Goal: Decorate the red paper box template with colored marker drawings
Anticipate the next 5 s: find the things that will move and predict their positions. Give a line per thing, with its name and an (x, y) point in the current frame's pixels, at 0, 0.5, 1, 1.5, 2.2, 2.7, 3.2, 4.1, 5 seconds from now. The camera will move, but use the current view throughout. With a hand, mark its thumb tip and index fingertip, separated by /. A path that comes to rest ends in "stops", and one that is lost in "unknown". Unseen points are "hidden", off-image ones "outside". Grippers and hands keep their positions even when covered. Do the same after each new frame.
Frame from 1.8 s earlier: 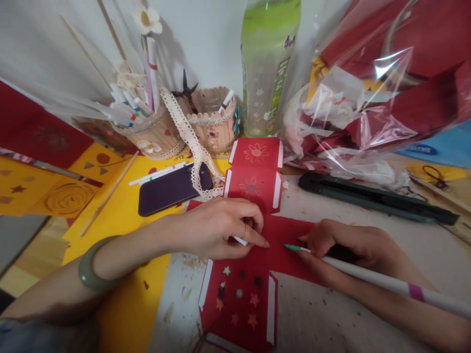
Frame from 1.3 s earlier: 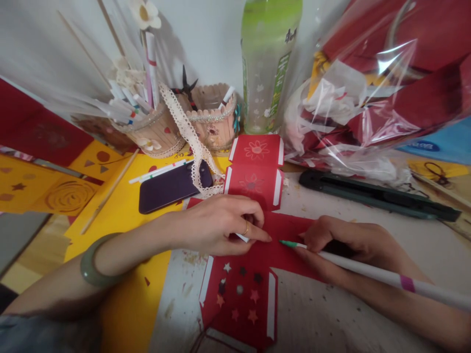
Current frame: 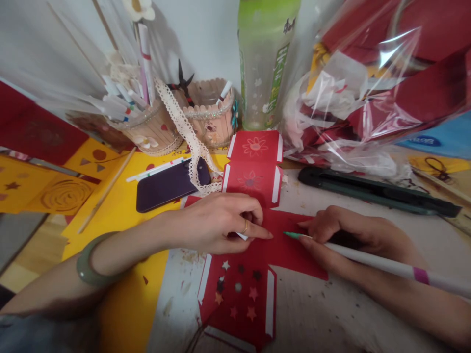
white dual-tip marker, green and pink: (381, 264) (375, 263) (391, 266) (397, 268) (407, 263) (449, 267) (401, 300) (389, 288) (378, 290)
small white marker cap: (242, 235) (242, 235) (241, 236) (242, 236) (241, 236) (247, 249) hidden hidden hidden
small white marker cap: (450, 285) (447, 285) (459, 286) (468, 287) outside hidden hidden hidden hidden
left hand: (253, 235)/(273, 241) (253, 234)/(273, 242) (252, 233)/(274, 241) (252, 235)/(273, 241) (252, 233)/(274, 241) (252, 244)/(280, 249) (252, 254)/(277, 252) stops
right hand: (297, 242)/(323, 256) (297, 239)/(321, 257) (304, 237)/(335, 257) (305, 238)/(338, 259) (313, 232)/(346, 252) (333, 231)/(367, 244) (310, 261)/(337, 286) (314, 249)/(343, 278) (309, 252)/(334, 282)

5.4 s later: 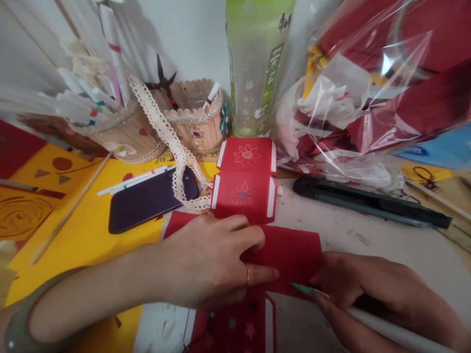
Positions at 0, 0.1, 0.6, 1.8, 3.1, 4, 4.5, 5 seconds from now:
white dual-tip marker, green and pink: (401, 335) (402, 336) (401, 338) (413, 323) (458, 306) (427, 291) (456, 284) (458, 296)
left hand: (249, 281)/(275, 274) (249, 281)/(275, 273) (249, 278)/(276, 273) (248, 276)/(273, 274) (187, 278)/(221, 270) (226, 254)/(249, 255) unknown
right hand: (314, 285)/(349, 321) (314, 284)/(349, 320) (317, 285)/(348, 320) (317, 273)/(353, 303) (343, 259)/(382, 282) (339, 262)/(383, 287) (363, 238)/(373, 278) (368, 250)/(379, 285)

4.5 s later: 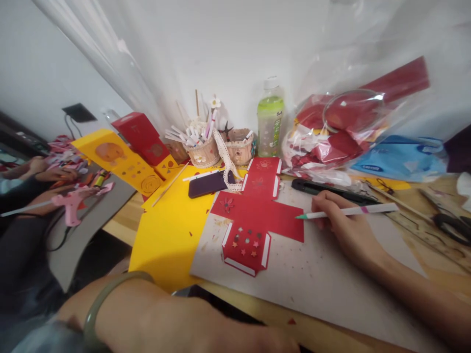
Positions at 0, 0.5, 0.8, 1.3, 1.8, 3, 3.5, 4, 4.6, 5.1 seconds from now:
white dual-tip marker, green and pink: (348, 212) (343, 212) (339, 221) (337, 225) (331, 225) hidden (375, 215) (392, 192) (359, 210) (377, 214)
small white marker cap: hidden hidden hidden (255, 206) (270, 216) hidden (412, 260) hidden (415, 205) (371, 211)
small white marker cap: (383, 208) (377, 210) (372, 225) (376, 236) (375, 233) hidden hidden (324, 175) (297, 213) (245, 209)
right hand: (313, 197)/(320, 217) (310, 197)/(319, 216) (303, 212)/(317, 219) (300, 214)/(309, 220) (297, 218)/(307, 224) unknown

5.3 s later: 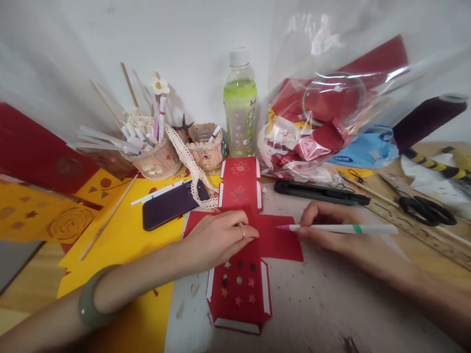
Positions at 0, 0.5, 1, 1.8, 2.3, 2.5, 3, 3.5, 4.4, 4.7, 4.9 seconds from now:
white dual-tip marker, green and pink: (335, 228) (339, 244) (336, 245) (336, 246) (336, 247) (338, 247) stops
small white marker cap: (380, 229) (386, 253) (381, 255) (382, 258) (381, 257) (386, 254) (383, 251) (384, 250) (387, 253) stops
right hand: (288, 224)/(306, 236) (294, 230)/(313, 244) (292, 229)/(309, 244) (293, 234)/(309, 247) (291, 233)/(309, 248) (294, 233)/(312, 247) (294, 232)/(314, 249) (293, 229)/(311, 244) (295, 229)/(314, 245) stops

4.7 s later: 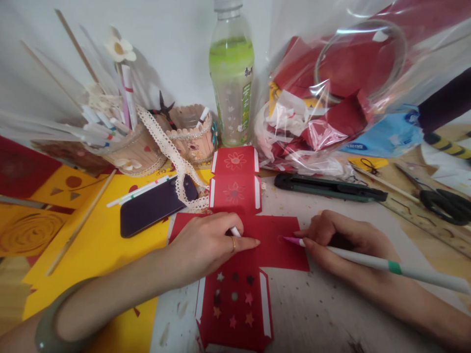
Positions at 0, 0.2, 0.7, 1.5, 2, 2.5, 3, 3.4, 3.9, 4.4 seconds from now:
small white marker cap: (434, 278) (435, 277) (436, 280) (432, 277) (430, 277) (427, 277) (427, 275) stops

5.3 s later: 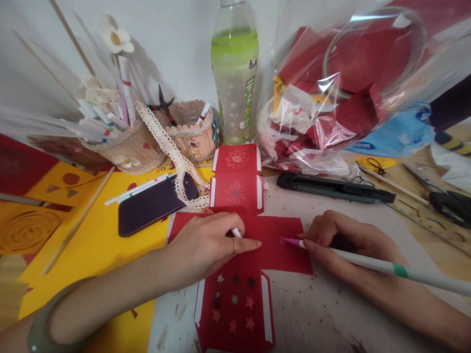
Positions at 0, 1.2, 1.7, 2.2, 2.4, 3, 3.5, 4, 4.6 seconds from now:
white dual-tip marker, green and pink: (366, 263) (369, 262) (366, 262) (366, 263) (366, 263) (378, 261) (363, 245) (352, 247) (353, 247)
small white marker cap: (440, 281) (447, 284) (440, 282) (442, 283) (441, 283) (456, 278) (430, 261) (410, 262) (412, 260)
small white marker cap: (236, 232) (236, 233) (236, 233) (236, 233) (236, 233) (236, 233) (237, 227) (241, 223) (240, 224)
left hand: (251, 243)/(256, 247) (250, 241)/(260, 245) (250, 244)/(259, 248) (249, 243)/(259, 247) (250, 243)/(260, 247) (247, 241)/(261, 246) (249, 237)/(264, 231) (248, 233)/(265, 222) (253, 235)/(265, 223)
right hand: (302, 239)/(328, 258) (306, 238)/(334, 257) (305, 238)/(327, 258) (306, 239)/(332, 259) (304, 239)/(329, 259) (311, 238)/(341, 255) (301, 229)/(323, 240) (299, 226)/(315, 242) (299, 226)/(315, 242)

